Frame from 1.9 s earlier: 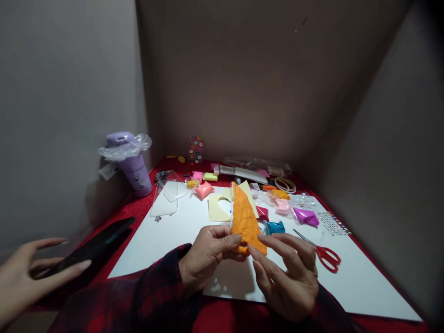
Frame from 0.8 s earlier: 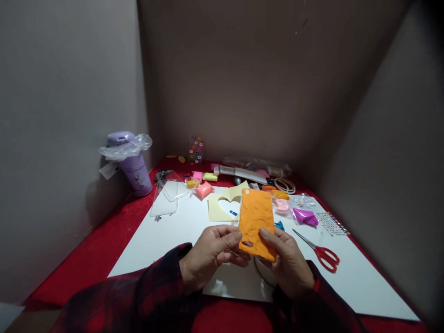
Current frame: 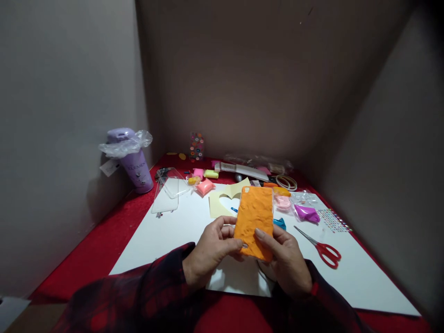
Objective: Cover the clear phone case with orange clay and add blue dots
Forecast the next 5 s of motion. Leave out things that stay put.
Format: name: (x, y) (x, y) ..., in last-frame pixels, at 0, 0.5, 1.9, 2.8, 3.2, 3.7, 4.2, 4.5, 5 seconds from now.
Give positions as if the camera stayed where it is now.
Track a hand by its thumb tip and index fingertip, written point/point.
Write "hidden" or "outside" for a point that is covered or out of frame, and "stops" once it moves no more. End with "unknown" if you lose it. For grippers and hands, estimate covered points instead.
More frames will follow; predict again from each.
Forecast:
orange clay-covered phone case: (255, 222) (253, 224) (250, 224) (262, 217) (260, 218) (254, 221) (245, 222) stops
left hand: (249, 242)/(243, 226) (248, 242)/(243, 225) (249, 244)/(243, 225) (244, 246)/(242, 224) (247, 245)/(244, 226) (241, 225)/(247, 234) (237, 223)/(241, 233) (238, 223)/(241, 232) (239, 226)/(240, 235)
right hand: (258, 229)/(252, 225) (257, 232)/(250, 226) (254, 231)/(248, 227) (263, 229)/(259, 221) (263, 229)/(258, 221) (260, 228)/(253, 221) (272, 230)/(267, 219) (259, 248)/(250, 245) (255, 248)/(246, 250)

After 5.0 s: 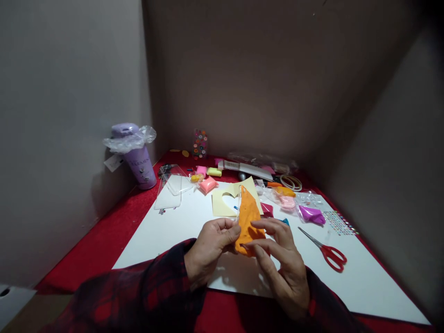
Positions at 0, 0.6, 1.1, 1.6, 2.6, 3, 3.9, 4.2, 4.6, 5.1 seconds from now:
right hand: (259, 248)/(251, 250) (259, 249)/(250, 250) (260, 249)/(250, 252) (261, 259)/(248, 254) (255, 258)/(244, 254) (261, 258)/(248, 251) (265, 260)/(250, 256) (261, 258)/(249, 254) (264, 256)/(251, 253) (265, 259)/(251, 254)

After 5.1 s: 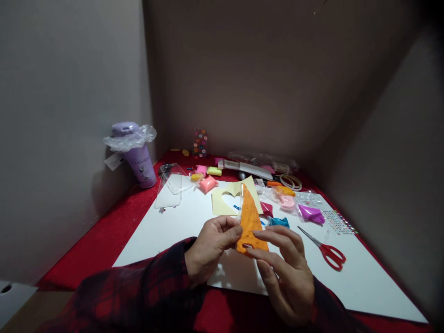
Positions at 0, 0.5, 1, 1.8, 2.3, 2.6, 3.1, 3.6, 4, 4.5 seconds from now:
orange clay-covered phone case: (250, 222) (252, 218) (258, 217) stops
left hand: (245, 225)/(245, 230) (242, 224)/(241, 225) (252, 237)/(248, 225) (252, 243)/(247, 226) (251, 244)/(248, 225) (250, 245)/(247, 226) (249, 248)/(248, 225) (246, 247)/(249, 226) (246, 248)/(249, 225) (246, 244)/(248, 225)
right hand: (264, 257)/(250, 252) (286, 227)/(275, 216) (264, 233)/(257, 224) stops

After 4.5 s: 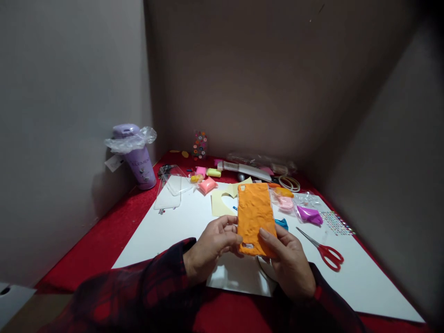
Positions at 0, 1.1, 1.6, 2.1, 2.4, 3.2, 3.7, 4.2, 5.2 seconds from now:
left hand: (245, 243)/(247, 225) (251, 244)/(244, 222) (250, 245)/(246, 223) (250, 239)/(247, 222) (248, 244)/(246, 224) (252, 241)/(245, 223) (250, 238)/(249, 230) (255, 255)/(254, 243) (251, 249)/(252, 242)

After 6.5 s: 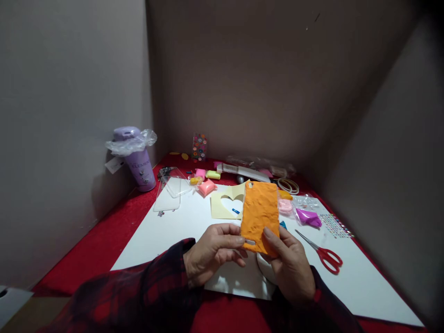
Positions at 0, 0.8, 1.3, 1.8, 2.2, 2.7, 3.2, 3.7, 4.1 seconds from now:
orange clay-covered phone case: (261, 217) (261, 217) (259, 217) (250, 222) (244, 221) (237, 216) stops
left hand: (246, 240)/(250, 237) (245, 239)/(248, 229) (245, 235)/(247, 227) unknown
right hand: (266, 227)/(259, 221) (266, 230)/(260, 226) (263, 230)/(257, 224) (258, 234)/(251, 225) (258, 228)/(251, 224) (263, 254)/(257, 230) (257, 260)/(246, 235) (246, 260)/(241, 236) (254, 260)/(244, 235)

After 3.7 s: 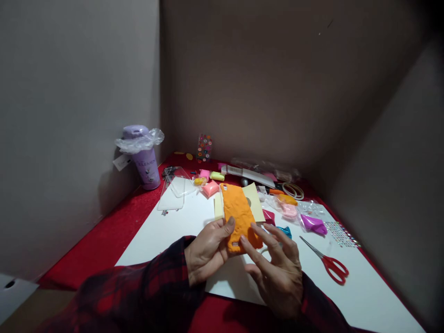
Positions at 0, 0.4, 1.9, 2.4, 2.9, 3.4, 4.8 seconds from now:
left hand: (236, 218)/(249, 217) (237, 220)/(249, 219) (239, 224)/(253, 227) (240, 222)/(253, 225) (239, 221)/(252, 224) (239, 222)/(252, 224) (241, 226)/(253, 228)
right hand: (250, 264)/(246, 239) (259, 264)/(249, 238) (253, 276)/(242, 246) (267, 274)/(250, 246) (271, 281)/(252, 253) (259, 294)/(245, 257) (245, 295)/(235, 255)

